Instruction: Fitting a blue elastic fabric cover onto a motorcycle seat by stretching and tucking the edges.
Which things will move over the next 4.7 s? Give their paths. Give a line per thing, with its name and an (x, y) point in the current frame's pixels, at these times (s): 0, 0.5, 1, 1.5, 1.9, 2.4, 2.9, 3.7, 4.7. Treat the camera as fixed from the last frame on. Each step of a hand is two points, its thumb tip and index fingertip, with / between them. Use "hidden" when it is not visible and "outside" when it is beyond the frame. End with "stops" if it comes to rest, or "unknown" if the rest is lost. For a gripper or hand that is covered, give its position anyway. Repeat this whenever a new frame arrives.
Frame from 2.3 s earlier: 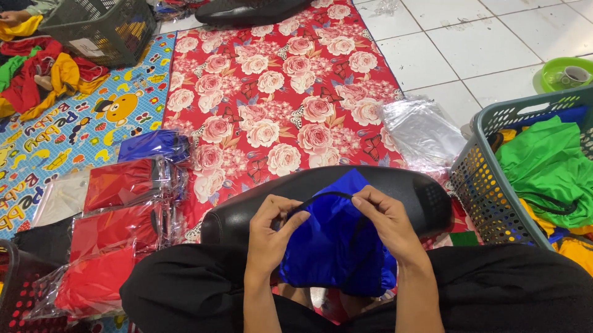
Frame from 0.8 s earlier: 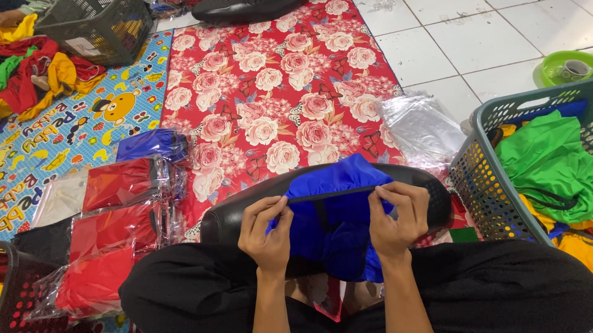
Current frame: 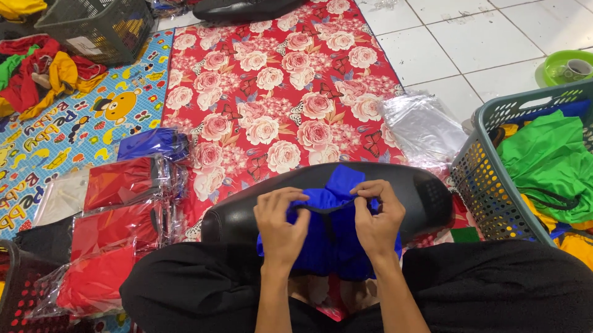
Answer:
blue fabric seat cover with black elastic trim: (330, 225) (332, 233) (332, 240) (330, 239) (324, 239) (323, 235) (319, 216) (314, 226) (313, 232)
left hand: (301, 208)/(309, 200) (333, 210)/(325, 215) (301, 195)/(306, 223) (295, 199)/(304, 210) (317, 207)/(317, 204) (296, 200)/(299, 202) (269, 208)/(274, 209) (293, 213)/(297, 206) (273, 205)/(282, 223)
right hand: (363, 194)/(360, 199) (370, 194)/(367, 196) (363, 195)/(357, 194) (353, 196)/(358, 190) (333, 194)/(333, 199) (338, 188)/(338, 197) (368, 179)/(368, 186) (350, 198)/(349, 195) (347, 200)/(344, 214)

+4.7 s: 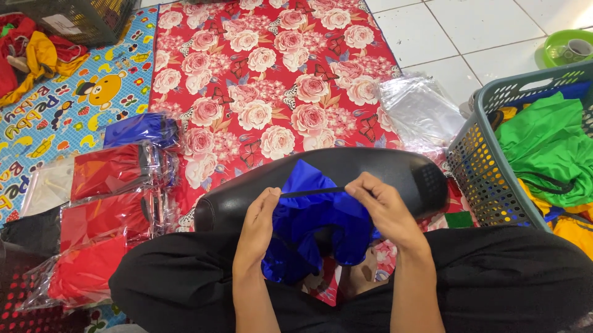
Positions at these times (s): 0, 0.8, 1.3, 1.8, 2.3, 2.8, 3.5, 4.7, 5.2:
left hand: (274, 190)/(283, 209) (309, 192)/(312, 191) (282, 188)/(290, 182) (267, 195)/(270, 198) (279, 189)/(286, 183) (286, 195)/(294, 202) (294, 197)/(292, 194) (283, 187)/(288, 190) (264, 188)/(268, 191)
right hand: (350, 186)/(347, 201) (324, 185)/(323, 189) (347, 175)/(338, 180) (374, 167)/(366, 176) (360, 169)/(357, 169) (346, 179)/(340, 193) (334, 193)/(330, 191) (354, 173)/(348, 175) (372, 170)/(365, 177)

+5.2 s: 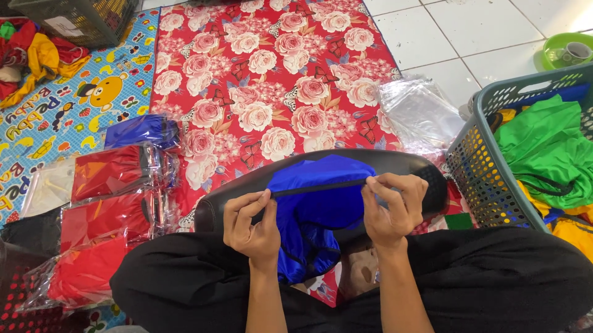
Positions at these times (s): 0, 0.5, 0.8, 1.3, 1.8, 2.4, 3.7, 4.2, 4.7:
blue fabric seat cover with black elastic trim: (315, 211) (313, 214) (309, 220) (310, 220) (310, 220) (310, 220) (311, 216) (308, 225) (307, 225)
left hand: (264, 188)/(268, 191) (282, 188)/(280, 187) (291, 192)/(297, 192) (273, 183)/(280, 204) (278, 192)/(287, 186) (294, 191)/(297, 191) (289, 191)/(285, 187) (266, 184)/(276, 204) (290, 194)/(286, 190)
right hand: (372, 171)/(366, 177) (360, 170)/(356, 167) (340, 182)/(336, 183) (347, 175)/(350, 198) (341, 185)/(339, 181) (329, 183)/(329, 188) (359, 178)/(361, 174) (355, 177)/(352, 197) (340, 195)/(337, 192)

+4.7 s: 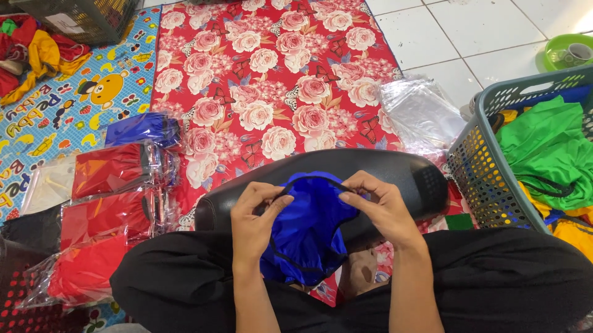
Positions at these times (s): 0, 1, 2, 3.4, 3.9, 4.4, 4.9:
blue fabric seat cover with black elastic trim: (308, 226) (313, 218) (328, 214) (329, 219) (328, 222) (325, 227) (318, 226)
left hand: (291, 194)/(286, 190) (281, 188)/(283, 189) (260, 188)/(259, 190) (288, 188)/(297, 205) (286, 186)/(294, 205) (302, 217)/(300, 190) (297, 199)/(296, 194)
right hand: (340, 195)/(338, 192) (350, 174)/(347, 181) (395, 165)/(398, 173) (364, 183)/(357, 192) (364, 182)/(360, 199) (346, 192)/(347, 184) (325, 199)/(327, 196)

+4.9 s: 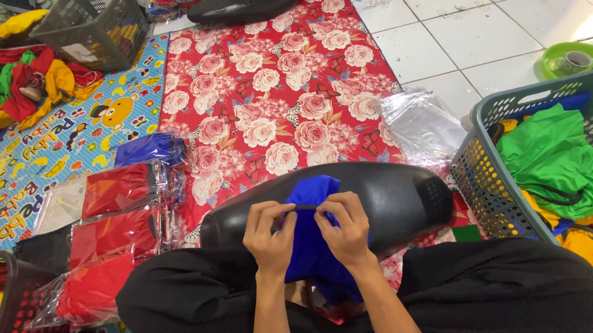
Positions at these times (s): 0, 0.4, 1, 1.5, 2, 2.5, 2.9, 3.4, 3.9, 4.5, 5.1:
blue fabric seat cover with black elastic trim: (313, 238) (314, 240) (321, 221) (319, 212) (320, 213) (320, 232) (322, 234) (319, 240) (315, 243) stops
left hand: (291, 212)/(290, 207) (303, 212)/(300, 207) (287, 207)/(282, 206) (266, 206)/(260, 210) (290, 207)/(288, 192) (271, 204)/(276, 220) (277, 201)/(282, 209) (310, 206)/(313, 202) (304, 205)/(312, 210) (303, 205)/(306, 202) (304, 205)/(307, 207)
right hand: (319, 211)/(320, 208) (319, 208)/(323, 206) (347, 193)/(348, 192) (364, 188)/(366, 188) (350, 193)/(353, 187) (351, 205)/(345, 213) (332, 210)/(331, 205) (319, 209)/(321, 205) (315, 216)/(322, 211) (311, 215)/(317, 205) (310, 214)/(314, 201)

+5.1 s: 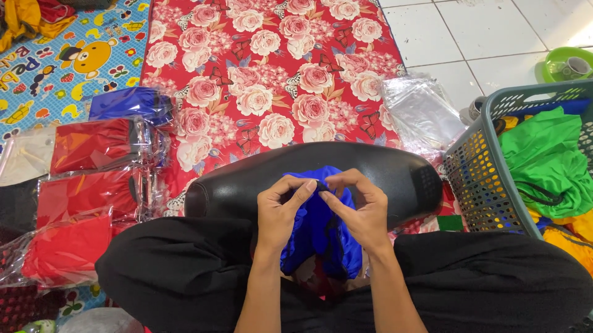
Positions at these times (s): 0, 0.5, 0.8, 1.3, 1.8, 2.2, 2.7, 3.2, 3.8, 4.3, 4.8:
blue fabric seat cover with black elastic trim: (320, 222) (319, 223) (321, 222) (322, 222) (323, 221) (322, 221) (323, 222) (320, 222) (325, 229) (326, 221) (318, 204)
left hand: (315, 183)/(317, 186) (315, 184)/(319, 192) (316, 185)/(320, 192) (317, 185)/(320, 191) (316, 184)/(320, 190) (312, 185)/(316, 189) (311, 182)/(316, 189) (300, 178)/(303, 190) (288, 176)/(285, 203) (296, 191)/(300, 185) (274, 184)/(289, 202)
right hand: (319, 193)/(326, 180) (322, 188)/(325, 184) (335, 181)/(331, 186) (344, 175)/(340, 182) (393, 164)/(386, 168) (478, 171)/(477, 179) (409, 161)/(430, 144) (331, 190)/(334, 187) (344, 185)/(339, 176) (355, 177)/(354, 180) (364, 178)/(362, 189)

